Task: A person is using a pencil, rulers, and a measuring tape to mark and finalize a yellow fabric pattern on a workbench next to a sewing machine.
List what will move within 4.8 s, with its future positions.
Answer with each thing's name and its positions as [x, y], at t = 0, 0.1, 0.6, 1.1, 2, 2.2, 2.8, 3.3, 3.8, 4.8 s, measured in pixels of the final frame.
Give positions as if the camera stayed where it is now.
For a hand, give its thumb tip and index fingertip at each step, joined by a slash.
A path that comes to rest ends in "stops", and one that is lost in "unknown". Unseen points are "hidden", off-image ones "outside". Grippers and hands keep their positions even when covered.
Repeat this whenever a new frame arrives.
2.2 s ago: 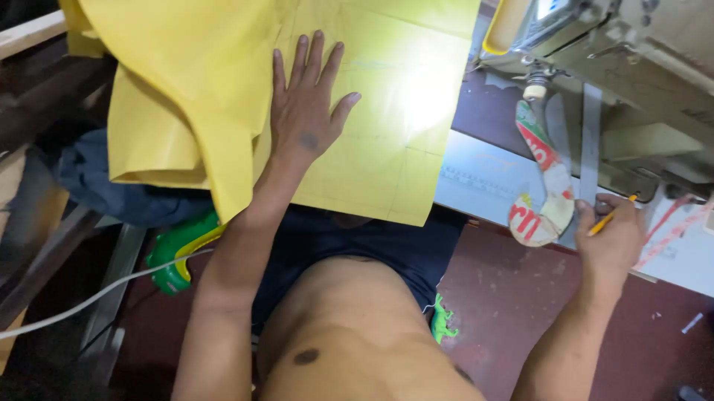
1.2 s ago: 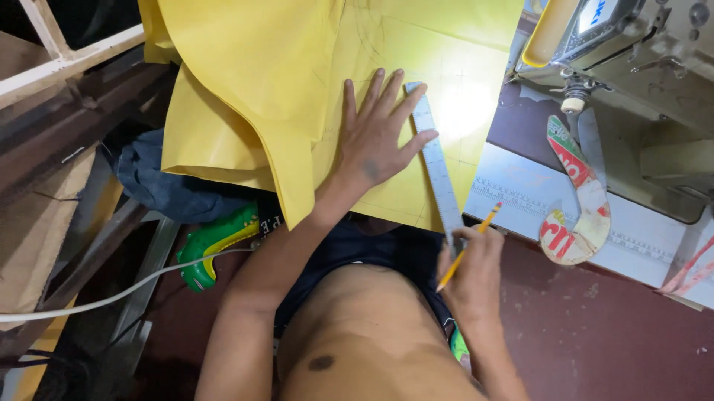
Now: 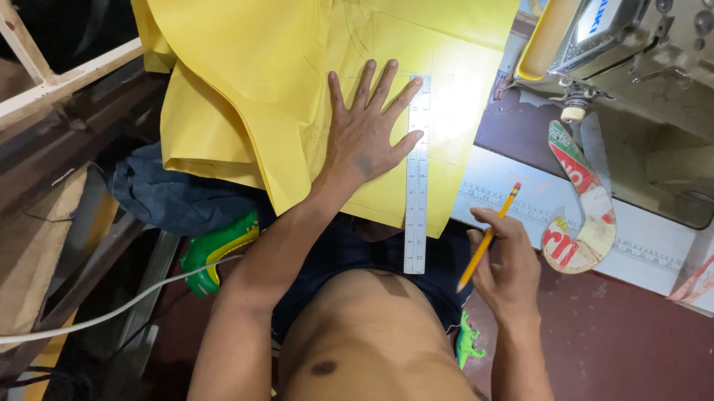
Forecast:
straight metal ruler: [417, 175] [417, 174] [415, 171] [418, 171] [417, 176] [435, 178] [442, 176] [436, 173] stops
yellow pencil: [489, 237] [494, 233] [516, 196] [526, 186] [496, 182] [501, 180] [509, 181] [501, 183] [501, 183] [503, 211]
left hand: [421, 131]/[418, 77] [421, 131]/[418, 79] [419, 131]/[418, 79] [417, 130]/[419, 78] [418, 133]/[419, 82] [441, 135]/[442, 82] stops
right hand: [475, 233]/[478, 213] [491, 227]/[484, 208] [505, 206]/[511, 182] [535, 173]/[475, 170] [479, 169]/[462, 153] [485, 167]/[465, 152] [491, 167]/[470, 155] [467, 169]/[462, 162] [465, 168]/[461, 161] [483, 184]/[476, 184]

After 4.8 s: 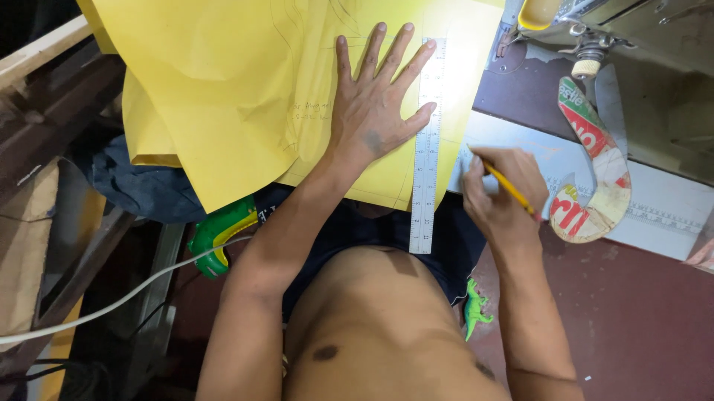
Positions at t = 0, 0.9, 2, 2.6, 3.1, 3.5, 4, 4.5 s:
straight metal ruler: [427, 146] [442, 94] [442, 94] [452, 89] [471, 82] [642, 147] [640, 98] [640, 98]
yellow pencil: [504, 184] [475, 213] [443, 206] [495, 175] [521, 152] [673, 244] [613, 181] [577, 205]
large yellow pattern sheet: [307, 80] [289, 92] [296, 78] stops
printed cardboard curve template: [608, 163] [608, 163] [608, 163] [608, 163] [608, 163] [608, 163] [601, 154] [660, 168]
gray French curve ruler: [610, 105] [610, 105] [610, 105] [610, 105] [610, 105] [610, 105] [610, 105] [599, 126]
left hand: [432, 103]/[433, 42] [402, 79]/[389, 23] [403, 77]/[386, 24] [406, 80]/[392, 23] [402, 75]/[390, 19] [398, 79]/[383, 25] [401, 75]/[387, 21] [397, 74]/[381, 19]
right hand: [482, 154]/[474, 155] [460, 176]/[458, 155] [428, 180]/[423, 167] [485, 155]/[484, 141] [497, 136]/[520, 132] [651, 219]/[681, 219] [587, 165]/[626, 155] [542, 197]/[583, 169]

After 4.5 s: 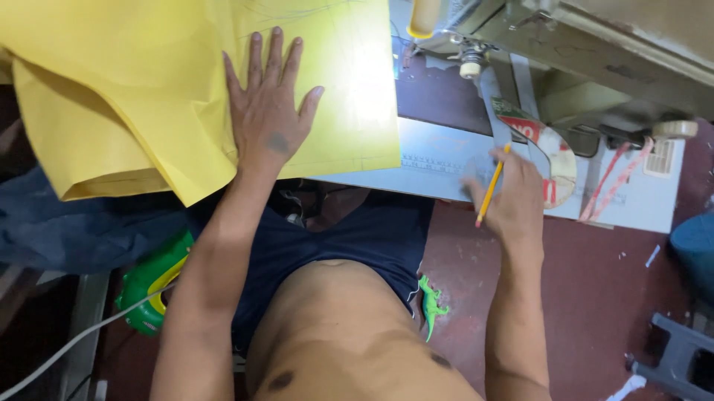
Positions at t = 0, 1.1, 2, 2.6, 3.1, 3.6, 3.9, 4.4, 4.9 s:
yellow pencil: [493, 185] [441, 171] [389, 106] [358, 121] [351, 122] [348, 121] stops
large yellow pattern sheet: [218, 80] [176, 94] [144, 89] [126, 106] stops
gray French curve ruler: [496, 117] [363, 160] [313, 79] [308, 89] [312, 97] [309, 95] stops
left hand: [321, 86]/[298, 38] [264, 78]/[271, 54] [248, 67]/[243, 37] [255, 55]/[252, 35] [243, 52]/[242, 37] stops
right hand: [465, 183]/[492, 154] [414, 155]/[433, 135] [372, 89]/[369, 84] [324, 127]/[341, 103] [311, 134]/[336, 103] [312, 127]/[329, 97] [313, 129]/[328, 93] stops

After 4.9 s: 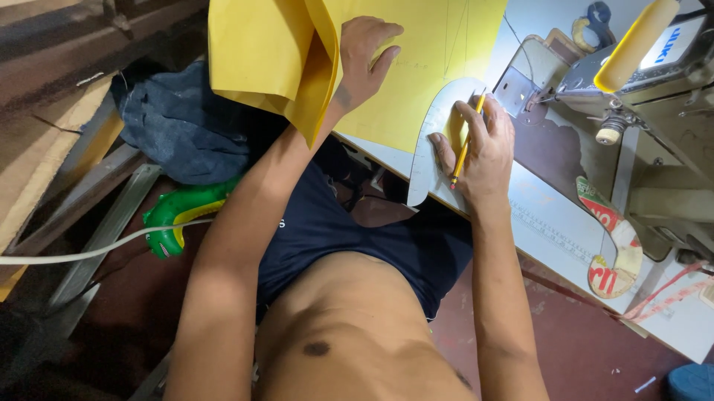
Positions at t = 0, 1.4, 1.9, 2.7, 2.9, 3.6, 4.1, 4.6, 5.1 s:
yellow pencil: [469, 138] [467, 137] [467, 137] [501, 82] [498, 83] [449, 89] [514, 54] [489, 108] [481, 136]
gray French curve ruler: [436, 102] [437, 102] [434, 104] [433, 110] [431, 112] [429, 122] [431, 106] [438, 103] [443, 116]
left hand: [398, 46]/[401, 31] [405, 65]/[408, 45] [431, 157]/[430, 131] [423, 169]/[433, 142] [429, 169]/[432, 140] [442, 178]/[438, 159] [442, 166]/[440, 154] [440, 170]/[438, 157] [412, 134]/[409, 107]
right hand: [434, 133]/[458, 109] [432, 132]/[458, 108] [438, 133]/[456, 104] [464, 78]/[448, 89] [460, 78]/[455, 90] [415, 113]/[421, 117] [473, 57]/[474, 71] [479, 94]/[481, 84] [473, 122]/[484, 99]

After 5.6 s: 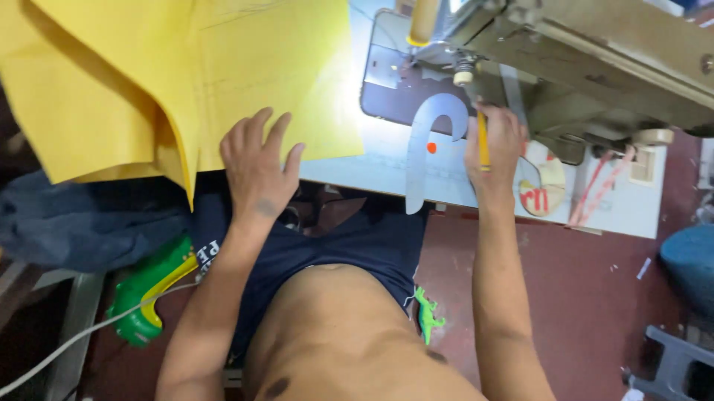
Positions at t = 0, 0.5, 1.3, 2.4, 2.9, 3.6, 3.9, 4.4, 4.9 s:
straight metal ruler: [513, 98] [513, 98] [521, 133] [311, 105] [275, 123] [274, 131] [270, 136] [281, 130] [281, 125]
yellow pencil: [483, 138] [546, 204] [544, 210] [349, 245] [358, 174] stops
left hand: [301, 146]/[288, 117] [320, 156]/[311, 130] [457, 231]/[477, 190] [300, 161]/[286, 127] [239, 144]/[242, 123] [247, 140]/[242, 135] [280, 151]/[246, 129] [265, 157]/[242, 143] [257, 135]/[260, 140]
right hand: [472, 118]/[475, 107] [543, 190]/[559, 180] [534, 201]/[549, 196] [315, 235]/[329, 219] [335, 168]/[342, 155] stops

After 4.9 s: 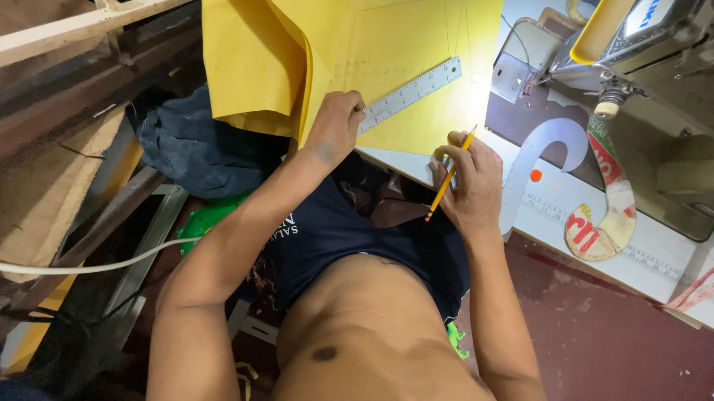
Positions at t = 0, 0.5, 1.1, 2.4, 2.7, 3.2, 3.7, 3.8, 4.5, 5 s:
yellow pencil: [451, 173] [451, 173] [452, 173] [457, 200] [403, 176] [398, 173] [399, 171] [399, 171] [395, 170] [391, 170]
left hand: [361, 112]/[363, 117] [366, 118]/[362, 122] [361, 114]/[359, 122] [362, 114]/[353, 122] [364, 113]/[354, 119] [365, 112]/[352, 121] [366, 113]/[350, 121] [366, 106]/[347, 117] [359, 109]/[349, 116] [362, 112]/[359, 111]
right hand: [432, 161]/[441, 152] [431, 162]/[441, 152] [432, 162]/[441, 152] [431, 162]/[419, 140] [384, 158]/[375, 142] [378, 155]/[369, 143] [378, 155]/[370, 142] [377, 154]/[369, 143] [371, 156]/[367, 143] [370, 153]/[363, 143]

